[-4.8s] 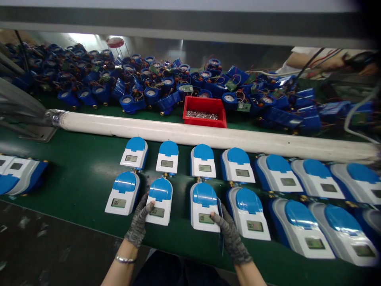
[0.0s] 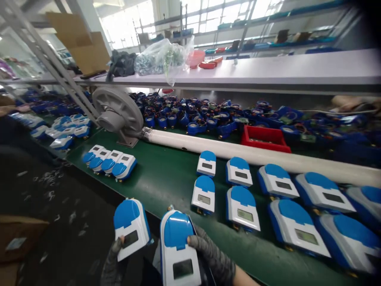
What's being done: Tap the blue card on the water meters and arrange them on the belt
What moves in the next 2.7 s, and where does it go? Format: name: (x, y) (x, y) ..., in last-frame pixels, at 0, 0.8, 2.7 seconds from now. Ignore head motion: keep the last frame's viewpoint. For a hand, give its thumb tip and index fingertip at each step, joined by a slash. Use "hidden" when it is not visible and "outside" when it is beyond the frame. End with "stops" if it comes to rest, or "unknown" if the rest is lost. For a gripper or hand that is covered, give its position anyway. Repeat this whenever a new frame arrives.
white water meter with blue lid: (131, 229) hidden (179, 146)
white water meter with blue lid: (180, 250) (164, 185) (172, 167)
right hand: (190, 237)/(179, 226) (170, 184)/(174, 182) (171, 190)/(183, 184)

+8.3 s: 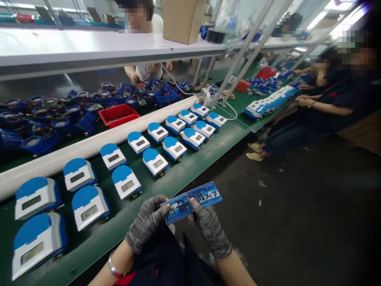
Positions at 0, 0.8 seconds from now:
blue card: (192, 202) (218, 117)
left hand: (171, 205)/(170, 204) (198, 129)/(193, 131)
right hand: (189, 210)/(189, 202) (213, 116)/(214, 116)

